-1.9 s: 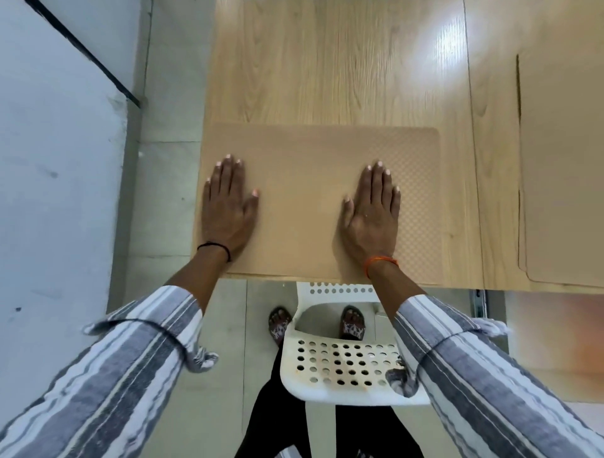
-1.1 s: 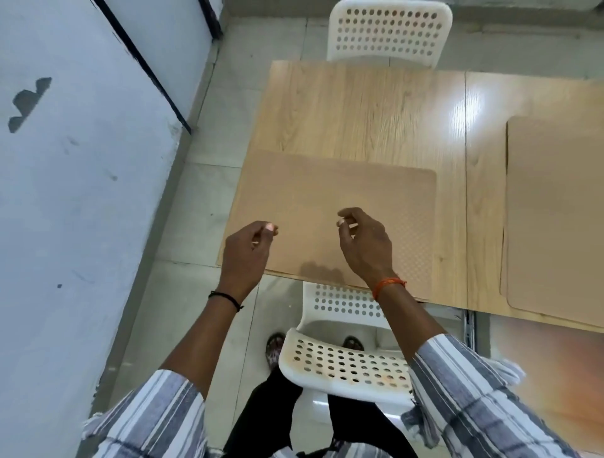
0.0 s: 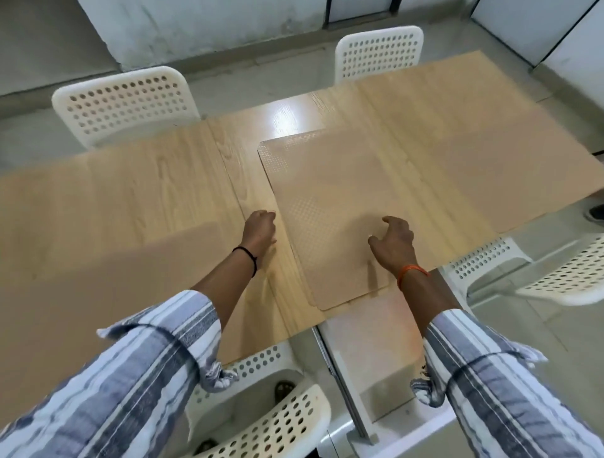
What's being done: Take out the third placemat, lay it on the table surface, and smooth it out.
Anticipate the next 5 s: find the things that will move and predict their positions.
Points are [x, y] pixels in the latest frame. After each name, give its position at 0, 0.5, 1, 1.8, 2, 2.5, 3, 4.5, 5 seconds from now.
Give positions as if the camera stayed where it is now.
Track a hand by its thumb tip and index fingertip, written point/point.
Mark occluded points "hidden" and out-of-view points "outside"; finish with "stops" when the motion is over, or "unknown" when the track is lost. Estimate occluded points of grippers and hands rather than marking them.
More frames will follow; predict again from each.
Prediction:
tan textured placemat: [335, 210] [335, 210] [332, 213] [329, 211] [328, 211] [329, 212] [330, 210] [344, 224] [335, 219]
left hand: [273, 215]/[279, 219] [267, 181]/[275, 188] [280, 181]/[279, 181] [282, 186]/[266, 173] [284, 192]/[265, 179] [290, 190]/[262, 182] [286, 192]/[269, 187] [280, 210]/[277, 215] [278, 203]/[279, 195]
right hand: [372, 238]/[385, 219] [363, 243]/[401, 205] [362, 243]/[405, 204] [361, 234]/[402, 200] [361, 233]/[401, 196] [361, 233]/[401, 198] [368, 192]/[376, 192] [409, 231]/[398, 210] [398, 222]/[397, 210]

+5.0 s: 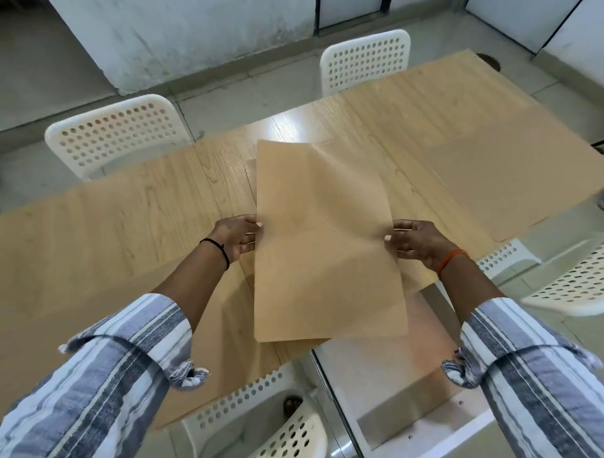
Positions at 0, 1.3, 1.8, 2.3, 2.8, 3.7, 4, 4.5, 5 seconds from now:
tan textured placemat: [324, 238] outside outside outside outside [63, 190] [85, 195] [69, 194] [70, 197]
left hand: [262, 229]/[262, 221] outside outside outside [18, 108]/[29, 113] [79, 168]/[77, 174] [79, 163]/[78, 163] [113, 177]/[130, 191] [116, 180]/[128, 199]
right hand: [386, 240]/[386, 226] outside outside [26, 203]/[21, 211] [63, 191]/[54, 193] [88, 241]/[103, 262] [82, 207]/[81, 239] [74, 202]/[65, 231] [77, 200]/[66, 231]

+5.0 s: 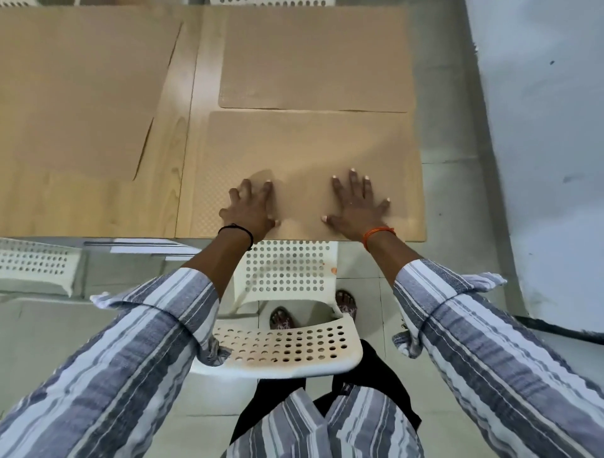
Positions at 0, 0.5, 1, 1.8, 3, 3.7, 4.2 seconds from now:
tan textured placemat: [304, 173] [300, 172] [308, 171] [316, 172] [315, 165] stops
left hand: [276, 221]/[266, 183] [279, 220]/[270, 173] [287, 218]/[278, 170] [292, 221]/[285, 171] [288, 197]/[296, 125] stops
right hand: [323, 215]/[335, 176] [326, 218]/[338, 175] [334, 213]/[344, 171] [342, 217]/[350, 173] [322, 151]/[339, 128] [367, 137]/[391, 118] [382, 148]/[408, 130]

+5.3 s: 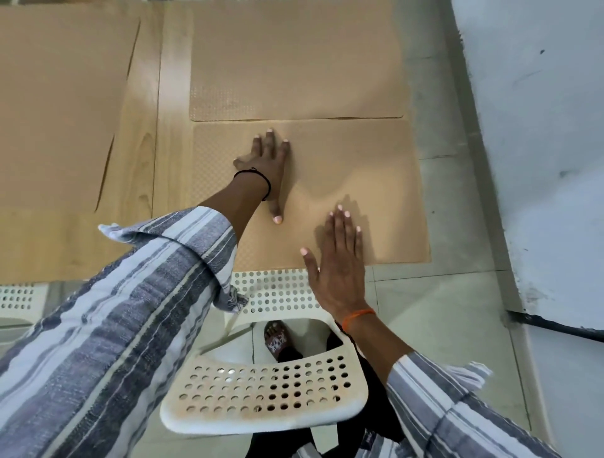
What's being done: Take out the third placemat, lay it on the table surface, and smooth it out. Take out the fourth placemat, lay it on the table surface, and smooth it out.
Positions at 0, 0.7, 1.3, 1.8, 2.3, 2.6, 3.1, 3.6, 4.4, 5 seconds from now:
left hand: [276, 224]/[281, 140] [275, 221]/[281, 139] [330, 130]/[328, 115] [246, 154]/[228, 127] [238, 190]/[218, 161] [238, 191]/[218, 163] [236, 196]/[220, 168] [221, 253]/[217, 230] [158, 249]/[174, 250] outside
right hand: [307, 246]/[334, 214] [345, 194]/[365, 167] [306, 174]/[322, 139] [310, 164]/[322, 134] [307, 164]/[322, 136] [280, 197]/[302, 168] [255, 236]/[272, 203] [255, 239]/[271, 206] [222, 227]/[215, 229] outside

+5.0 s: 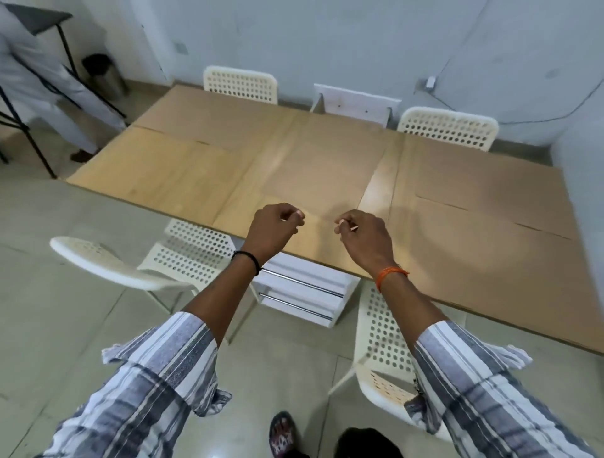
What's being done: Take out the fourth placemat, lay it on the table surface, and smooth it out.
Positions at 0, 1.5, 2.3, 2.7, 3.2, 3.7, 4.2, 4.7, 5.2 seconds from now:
tan textured placemat: [330, 165] [326, 165] [308, 157] [231, 158] [158, 169] [149, 178] [157, 170] stops
left hand: [297, 214]/[304, 221] [301, 145]/[297, 146] [267, 136]/[273, 138] [189, 147]/[196, 147] [117, 180]/[119, 179] [117, 197]/[124, 200] [108, 190]/[108, 205] [124, 185]/[129, 162] [124, 183]/[129, 159]
right hand: [343, 221]/[334, 223] [356, 163]/[374, 174] [357, 148]/[361, 144] [274, 128]/[271, 120] [198, 139]/[194, 132] [164, 151]/[173, 138] [142, 185]/[159, 165] stops

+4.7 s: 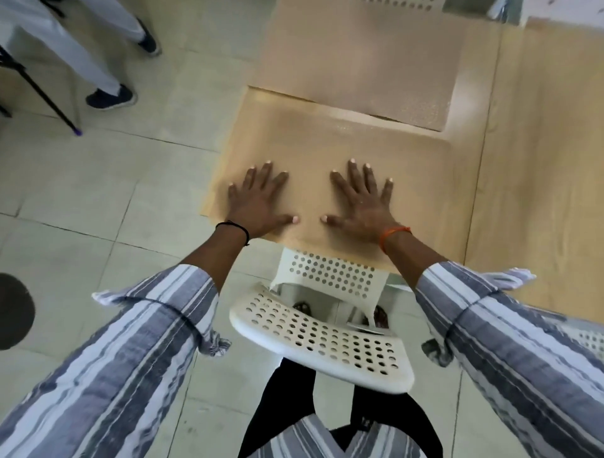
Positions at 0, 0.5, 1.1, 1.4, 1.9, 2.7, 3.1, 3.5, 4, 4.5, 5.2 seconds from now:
left hand: [298, 219]/[284, 171] [295, 214]/[283, 166] [293, 212]/[282, 165] [293, 211]/[281, 163] [288, 189]/[279, 161] [283, 176]/[299, 106] [284, 173]/[299, 102] [353, 181]/[364, 133] [359, 204]/[375, 156] [386, 216]/[381, 191] [277, 196]/[268, 168]
right hand: [324, 217]/[336, 170] [321, 213]/[335, 167] [320, 212]/[333, 164] [320, 210]/[333, 164] [320, 209]/[332, 163] [306, 140]/[317, 113] [396, 152]/[428, 136] [397, 154]/[430, 138] [390, 202]/[422, 182] [396, 221]/[422, 199] [395, 222]/[421, 199]

